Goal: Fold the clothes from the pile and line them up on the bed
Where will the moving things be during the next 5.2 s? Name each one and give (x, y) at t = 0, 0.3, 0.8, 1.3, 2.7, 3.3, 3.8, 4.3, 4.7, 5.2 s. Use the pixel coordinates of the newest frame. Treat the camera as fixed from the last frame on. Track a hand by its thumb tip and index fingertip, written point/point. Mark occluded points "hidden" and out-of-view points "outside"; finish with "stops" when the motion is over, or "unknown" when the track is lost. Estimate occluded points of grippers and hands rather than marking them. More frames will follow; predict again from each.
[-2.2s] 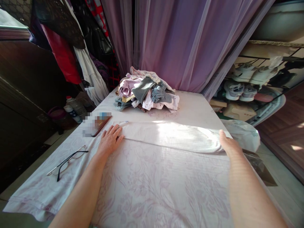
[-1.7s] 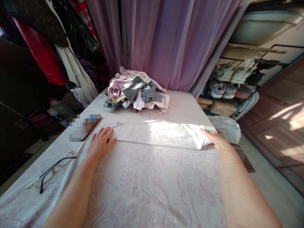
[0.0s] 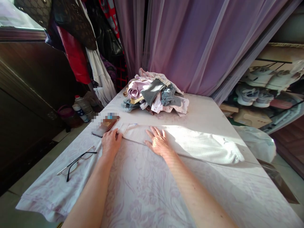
white knit garment: (180, 141) (180, 141) (182, 141) (190, 143) (196, 143) stops
left hand: (119, 133)/(118, 130) (120, 133)/(118, 131) (126, 133)/(121, 126) (149, 136)/(152, 133) (157, 126)/(157, 124) (158, 128)/(157, 126) (152, 143)/(151, 139) (155, 146)/(151, 145) (155, 144)/(152, 144) (150, 146)/(151, 145)
right hand: (144, 141)/(146, 131) (146, 144)/(147, 135) (150, 141)/(147, 137) (160, 130)/(156, 128) (183, 138)/(185, 128) (183, 136)/(186, 128) (173, 139)/(170, 136) (159, 141)/(155, 140) (160, 140)/(155, 138) (158, 144)/(155, 143)

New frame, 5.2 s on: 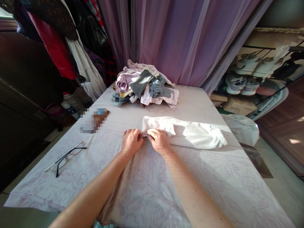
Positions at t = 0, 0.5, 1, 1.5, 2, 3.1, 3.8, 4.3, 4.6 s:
left hand: (140, 138)/(141, 137) (132, 138)/(131, 132) (141, 139)/(145, 131) (146, 142)/(147, 134) (147, 144)/(146, 135) (141, 136)/(142, 129) (142, 138)/(144, 132) (143, 138)/(145, 134) (143, 130)/(139, 127)
right hand: (148, 136)/(145, 135) (148, 137)/(145, 136) (149, 136)/(145, 136) (145, 124)/(138, 123) (146, 123)/(139, 119) (164, 137)/(162, 131) (181, 147)/(178, 137) (211, 150)/(204, 144) (190, 145)/(183, 138)

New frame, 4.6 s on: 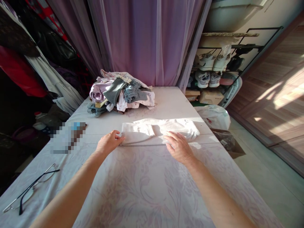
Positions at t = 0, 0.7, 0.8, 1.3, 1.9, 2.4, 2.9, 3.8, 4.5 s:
white knit garment: (160, 131) (167, 127) (171, 123) (176, 127) (176, 129) (177, 130) (177, 129) (167, 132) (166, 133)
left hand: (124, 137)/(120, 135) (166, 118)/(162, 120) (174, 117)/(173, 120) (167, 131)/(166, 123) (171, 129)/(168, 119) (171, 130)/(165, 119) (161, 140)/(165, 133) (146, 135)/(146, 131) (143, 133)/(144, 130)
right hand: (168, 142)/(162, 137) (167, 112)/(156, 116) (171, 114)/(165, 117) (191, 127)/(186, 121) (181, 126)/(178, 119) (186, 124)/(181, 120) (188, 126)/(192, 129) (179, 135)/(183, 137) (179, 135)/(183, 137)

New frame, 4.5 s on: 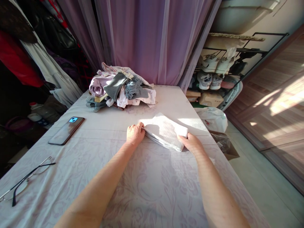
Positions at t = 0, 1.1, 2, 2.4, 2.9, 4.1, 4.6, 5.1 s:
white knit garment: (165, 132) (165, 129) (166, 130) (166, 131) (167, 132) (155, 130) (159, 132) (160, 132)
left hand: (142, 130)/(144, 128) (141, 131)/(141, 132) (153, 140)/(156, 129) (148, 133)/(151, 129) (147, 137)/(151, 132) (136, 128)/(138, 125) (154, 148)/(155, 143) (154, 148)/(156, 139)
right hand: (178, 135)/(181, 137) (161, 142)/(159, 142) (162, 145)/(159, 146) (178, 136)/(176, 130) (180, 135)/(179, 136) (150, 139)/(146, 135) (172, 126)/(173, 126) (177, 123)/(175, 123)

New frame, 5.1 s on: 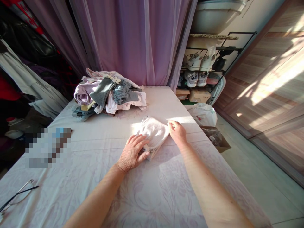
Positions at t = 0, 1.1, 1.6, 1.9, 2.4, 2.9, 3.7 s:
left hand: (149, 152)/(150, 142) (149, 150)/(150, 144) (150, 150)/(150, 144) (150, 150)/(150, 144) (150, 150)/(150, 144) (150, 150)/(150, 144) (124, 132)/(134, 136)
right hand: (169, 123)/(167, 123) (148, 118)/(144, 121) (148, 119)/(145, 121) (144, 114)/(144, 116) (148, 116)/(146, 116) (145, 128)/(143, 122) (157, 125)/(156, 124)

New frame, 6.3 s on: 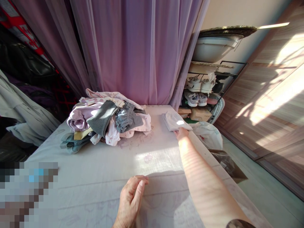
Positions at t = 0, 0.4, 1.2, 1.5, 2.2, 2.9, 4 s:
right hand: (178, 126)/(180, 121) (181, 128)/(184, 125) (168, 130)/(171, 125) (170, 128)/(170, 127) (171, 126)/(172, 128) (188, 128)/(187, 126) (172, 131)/(170, 127)

